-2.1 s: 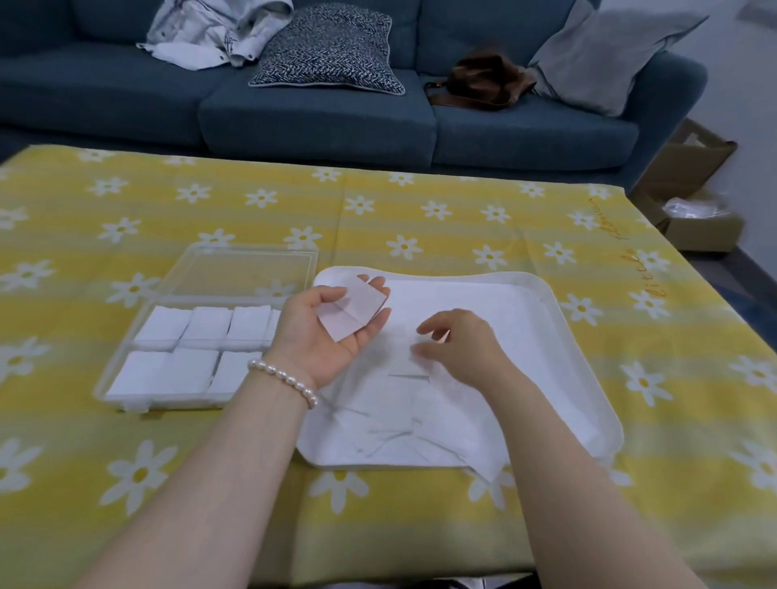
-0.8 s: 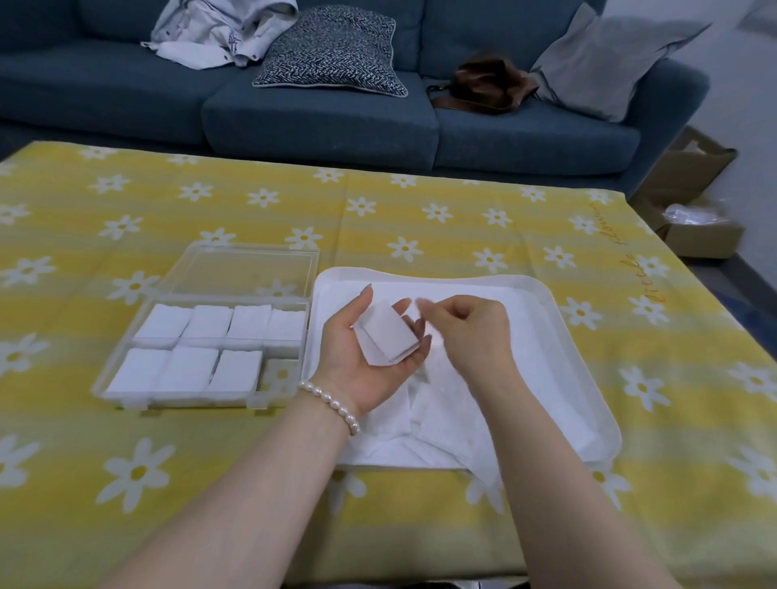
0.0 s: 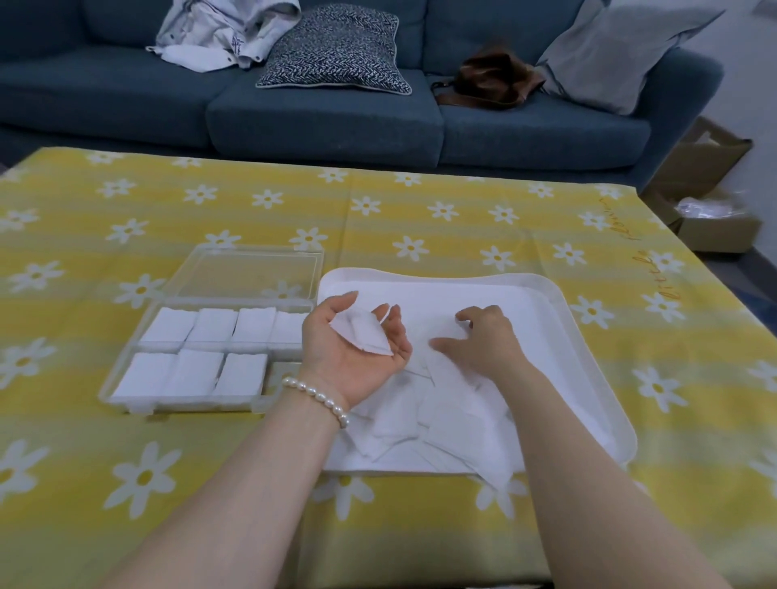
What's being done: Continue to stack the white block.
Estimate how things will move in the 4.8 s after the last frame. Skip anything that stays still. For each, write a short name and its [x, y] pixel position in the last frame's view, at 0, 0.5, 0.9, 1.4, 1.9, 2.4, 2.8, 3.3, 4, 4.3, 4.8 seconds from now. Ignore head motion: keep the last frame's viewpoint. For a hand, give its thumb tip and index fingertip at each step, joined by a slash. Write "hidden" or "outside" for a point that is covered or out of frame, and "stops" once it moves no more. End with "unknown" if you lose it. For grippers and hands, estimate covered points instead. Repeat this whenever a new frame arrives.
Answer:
stack of white cotton pads: [362, 332] [368, 331] [379, 341] [413, 371] [420, 379] [418, 356] [419, 360] [417, 363] [367, 336] [360, 340] [389, 342]
white cotton pad: hidden [453, 334] [517, 297] [444, 332] [430, 351] hidden hidden hidden hidden hidden hidden
left hand: [366, 295]/[393, 305] [383, 302]/[381, 291] [385, 299]/[402, 301] [419, 305]/[466, 330] [421, 287]/[473, 338] [402, 280]/[458, 326] [422, 291]/[466, 326] [400, 288]/[468, 330] [380, 315]/[390, 297] [369, 319]/[377, 305] [394, 310]/[413, 306]
right hand: [431, 340]/[459, 318] [464, 332]/[469, 317] [533, 293]/[536, 288] [453, 322]/[452, 308] [422, 350]/[422, 319] [404, 387]/[409, 321] [402, 389]/[408, 339] [400, 401]/[395, 308] [452, 324]/[459, 315] [432, 347]/[440, 335] [504, 322]/[507, 318]

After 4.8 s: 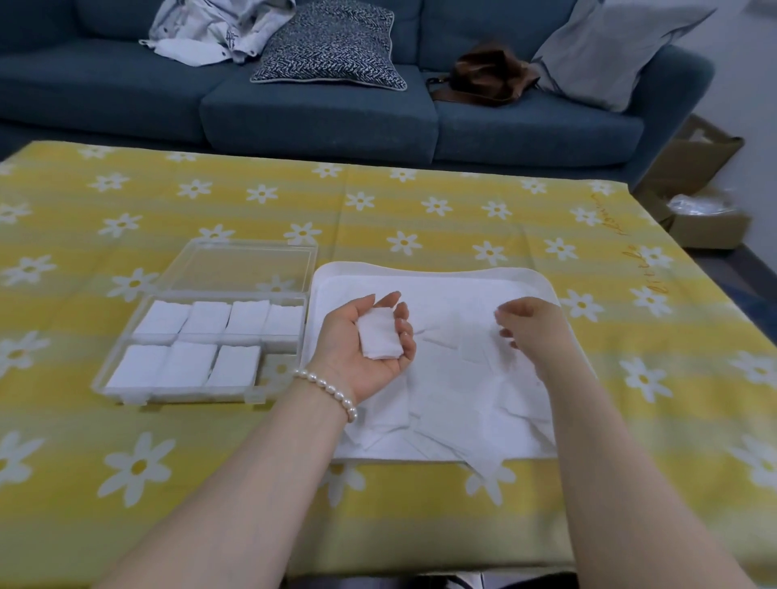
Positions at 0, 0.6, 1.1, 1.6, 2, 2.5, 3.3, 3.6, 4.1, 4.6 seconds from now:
stack of white cotton pads: [380, 333] [377, 343] [360, 338] [370, 339] [374, 340] [382, 343] [399, 362] [400, 361] [394, 340] [386, 326]
white cotton pad: hidden hidden hidden [482, 336] [447, 373] [485, 320] [445, 315] [459, 301] [441, 294] [398, 334]
left hand: [385, 302]/[403, 298] [383, 311]/[400, 310] [366, 305]/[382, 304] [375, 305]/[392, 304] [378, 306]/[395, 306] [388, 311]/[404, 311] [428, 317]/[423, 317] [423, 317]/[424, 316] [400, 282]/[423, 298] [344, 260]/[410, 283]
right hand: [494, 314]/[497, 311] [463, 325]/[483, 323] [464, 356]/[469, 331] [468, 340]/[476, 341] [460, 385]/[454, 382] [476, 310]/[483, 305] [446, 307]/[457, 303] [473, 305]/[480, 299] [444, 307]/[458, 300] [398, 334]/[409, 328]

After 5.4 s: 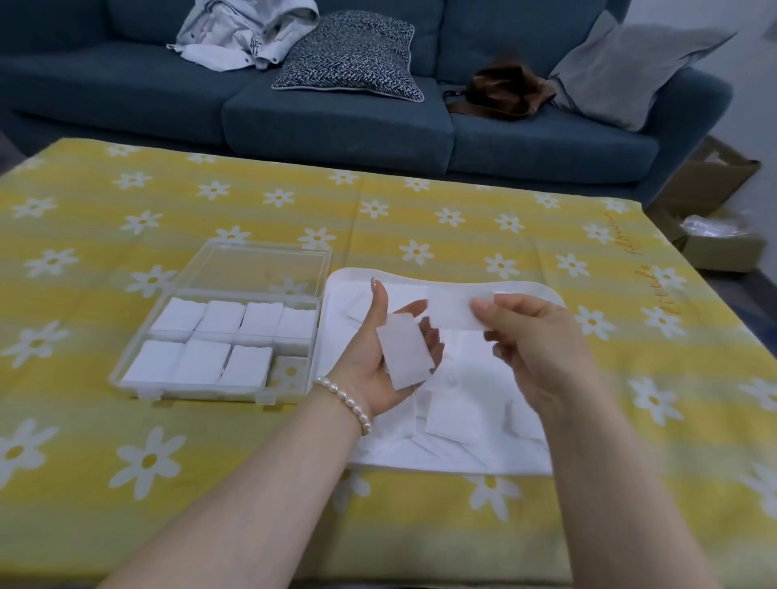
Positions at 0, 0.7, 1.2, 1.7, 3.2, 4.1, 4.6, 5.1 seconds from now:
stack of white cotton pads: [404, 351] [426, 384] [425, 376] [435, 371] [400, 399] [387, 364] [379, 372] [329, 334]
white cotton pad: [460, 307] [431, 380] hidden hidden hidden hidden hidden hidden
left hand: [383, 275]/[436, 303] [413, 290]/[471, 354] [417, 286]/[478, 341] [444, 310]/[480, 339] [408, 424]/[437, 376] [373, 319]/[427, 343] [364, 311]/[424, 351] [349, 317]/[357, 308]
right hand: [465, 303]/[479, 308] [429, 368]/[437, 341] [407, 432]/[413, 297] [409, 393]/[421, 326] [404, 358]/[401, 359] [370, 413]/[373, 327] [359, 400]/[371, 360] [402, 300]/[400, 298]

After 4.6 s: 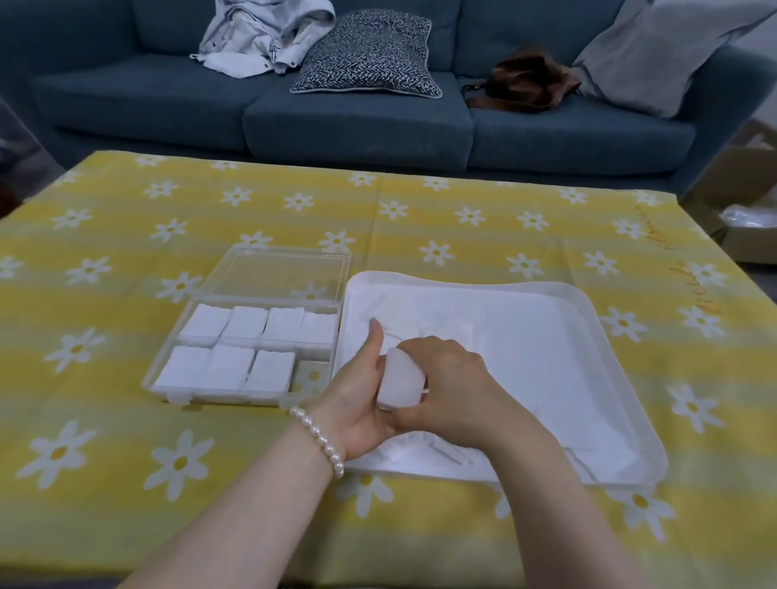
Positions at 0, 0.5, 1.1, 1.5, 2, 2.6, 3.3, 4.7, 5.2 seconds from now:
stack of white cotton pads: [401, 379] [350, 341] [343, 342] [386, 369] [396, 369] [389, 361] [393, 362] [342, 350] [346, 346]
white cotton pad: [395, 317] [395, 317] [369, 308] [365, 366] [367, 366] hidden hidden hidden hidden
left hand: [385, 317]/[446, 357] [369, 323]/[377, 313] [360, 324]/[369, 313] [399, 333]/[434, 347] [383, 306]/[438, 343] [372, 295]/[433, 329] [420, 356]/[439, 335] [358, 333]/[355, 324] [364, 330]/[362, 324]
right hand: [381, 408]/[392, 366] [423, 304]/[420, 302] [393, 318]/[404, 311] [410, 356]/[415, 320] [390, 348]/[403, 333] [371, 392]/[384, 349] [416, 401]/[418, 285] [419, 416]/[419, 387] [413, 371]/[428, 380]

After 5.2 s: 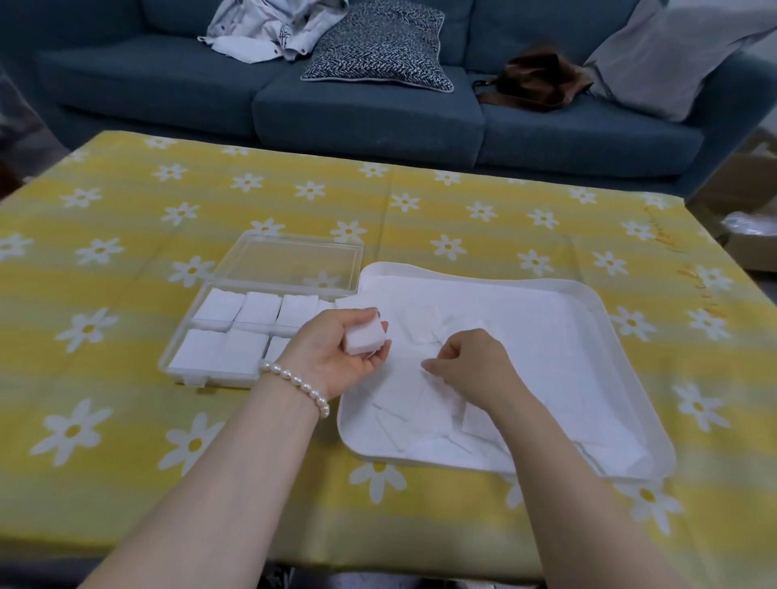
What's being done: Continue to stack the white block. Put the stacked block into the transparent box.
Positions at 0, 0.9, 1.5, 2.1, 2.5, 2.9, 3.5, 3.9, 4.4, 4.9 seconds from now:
stack of white cotton pads: [363, 334] [362, 320] [412, 341] [409, 324] [369, 328] [306, 323] [320, 352] [319, 356] [331, 359] [337, 360]
white cotton pad: [431, 387] [407, 362] [423, 330] [411, 322] hidden hidden hidden hidden hidden hidden
left hand: [381, 319]/[380, 313] [368, 315]/[370, 303] [410, 345]/[426, 330] [399, 303]/[424, 313] [362, 328]/[372, 318] [304, 323]/[288, 315] [306, 348]/[302, 335] [299, 354]/[304, 354] [301, 346]/[313, 340] [338, 369]/[344, 343]
right hand: [427, 362]/[442, 371] [422, 367]/[422, 343] [425, 322]/[451, 311] [418, 315]/[436, 319] [381, 322]/[405, 308] [319, 318]/[347, 310] [351, 341]/[344, 329] [344, 345]/[338, 341] [378, 318]/[378, 321] [455, 309]/[452, 313]

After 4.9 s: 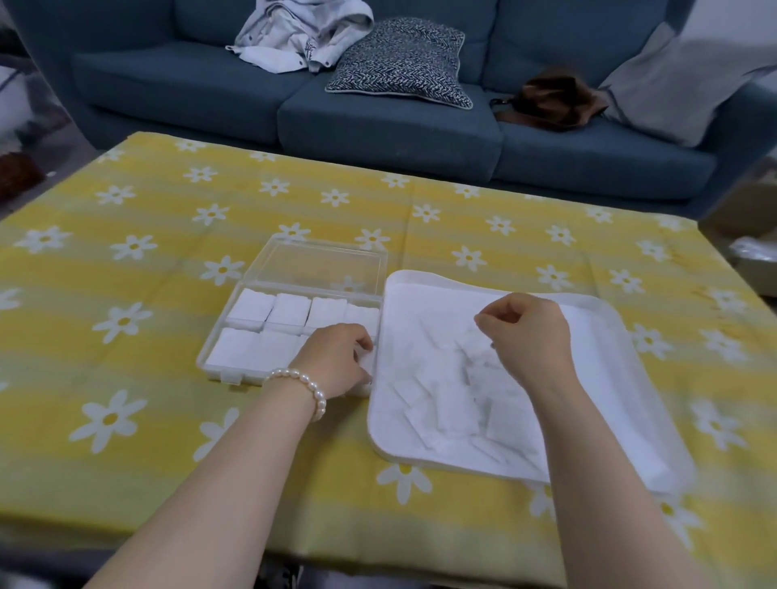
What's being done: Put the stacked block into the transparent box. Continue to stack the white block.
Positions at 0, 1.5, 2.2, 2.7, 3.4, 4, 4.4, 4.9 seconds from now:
small bunch of white cotton pads: hidden [515, 392] [490, 368] [490, 362] [506, 351] [499, 352] [493, 352] [490, 355]
left hand: [365, 371]/[371, 346] [484, 384]/[488, 383] [482, 349]/[492, 343] [498, 361]/[489, 345] [491, 347]/[475, 349] [489, 345]/[476, 341] [486, 344]/[468, 336] [481, 343]/[475, 340]
right hand: [484, 318]/[481, 321] [540, 397]/[544, 399] [525, 340]/[520, 361] [512, 343]/[510, 349] [519, 341]/[522, 344] [496, 355]/[497, 354] [495, 353]/[498, 355] [509, 317]/[479, 348]

